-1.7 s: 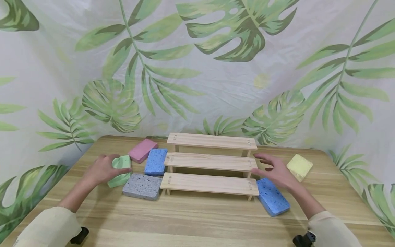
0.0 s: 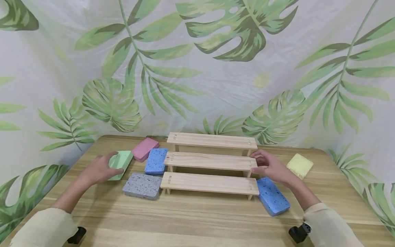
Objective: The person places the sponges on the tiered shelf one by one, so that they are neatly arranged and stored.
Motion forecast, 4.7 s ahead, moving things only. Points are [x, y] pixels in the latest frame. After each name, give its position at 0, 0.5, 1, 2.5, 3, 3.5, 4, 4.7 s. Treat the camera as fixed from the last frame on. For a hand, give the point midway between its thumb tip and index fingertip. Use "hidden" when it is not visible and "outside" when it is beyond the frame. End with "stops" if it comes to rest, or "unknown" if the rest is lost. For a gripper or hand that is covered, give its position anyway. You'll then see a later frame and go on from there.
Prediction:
green sponge: [118, 165] [123, 158] [134, 151] [142, 142] [150, 138] [162, 135] [176, 136] [189, 134]
left hand: [113, 161] [117, 156] [128, 152] [132, 144] [140, 141] [152, 139] [166, 139] [177, 136]

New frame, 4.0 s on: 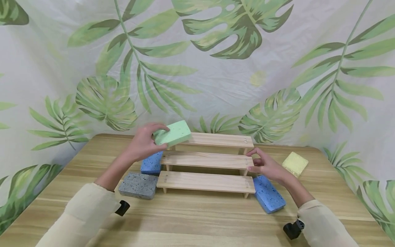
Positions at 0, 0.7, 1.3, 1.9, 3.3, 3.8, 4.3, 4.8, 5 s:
green sponge: [172, 134] [186, 132] [197, 133] [209, 135] [227, 136] stops
left hand: [162, 137] [174, 135] [184, 137] [196, 138] [214, 139] stops

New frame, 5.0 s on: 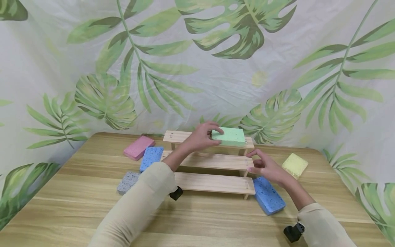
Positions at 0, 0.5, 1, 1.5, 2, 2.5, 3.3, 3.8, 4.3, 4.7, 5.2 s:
left hand: [215, 138] [203, 140] [188, 141] [172, 140] [154, 140] [140, 143] [132, 149] [131, 150] [130, 150] [127, 145] [127, 143]

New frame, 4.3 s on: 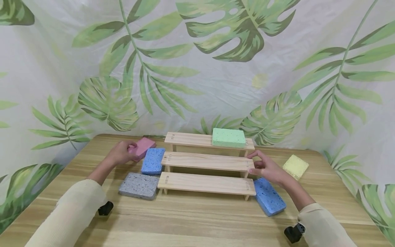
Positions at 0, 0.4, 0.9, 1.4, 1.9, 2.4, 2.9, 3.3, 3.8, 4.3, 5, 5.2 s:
pink sponge: [141, 148] [138, 144] [139, 141] [141, 141] [142, 138] [145, 134] [152, 132] [159, 133] [171, 133] [180, 133] [188, 135] [190, 135]
left hand: [132, 151] [129, 146] [129, 144] [132, 144] [130, 142] [132, 138] [137, 137] [143, 138] [155, 136] [165, 139] [173, 138] [175, 139]

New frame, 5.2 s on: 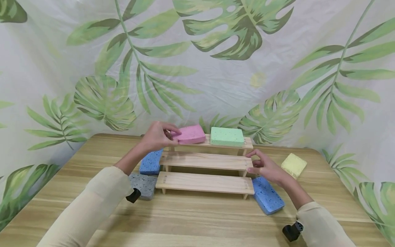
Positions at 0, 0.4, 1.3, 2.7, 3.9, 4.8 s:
left hand: [173, 138] [174, 138] [174, 137] [177, 136] [145, 151] [133, 160]

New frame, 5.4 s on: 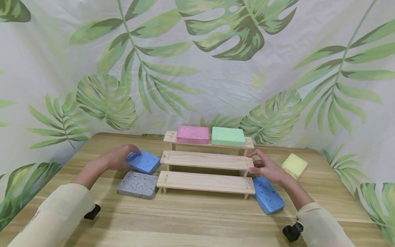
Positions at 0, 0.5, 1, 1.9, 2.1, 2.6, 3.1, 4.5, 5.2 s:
blue speckled sponge: [143, 162] [142, 162] [140, 157] [138, 153] [137, 152] [138, 153] [143, 154] [173, 157] [188, 157]
left hand: [129, 160] [128, 159] [129, 155] [127, 152] [126, 152] [126, 153] [131, 154] [158, 157] [172, 157]

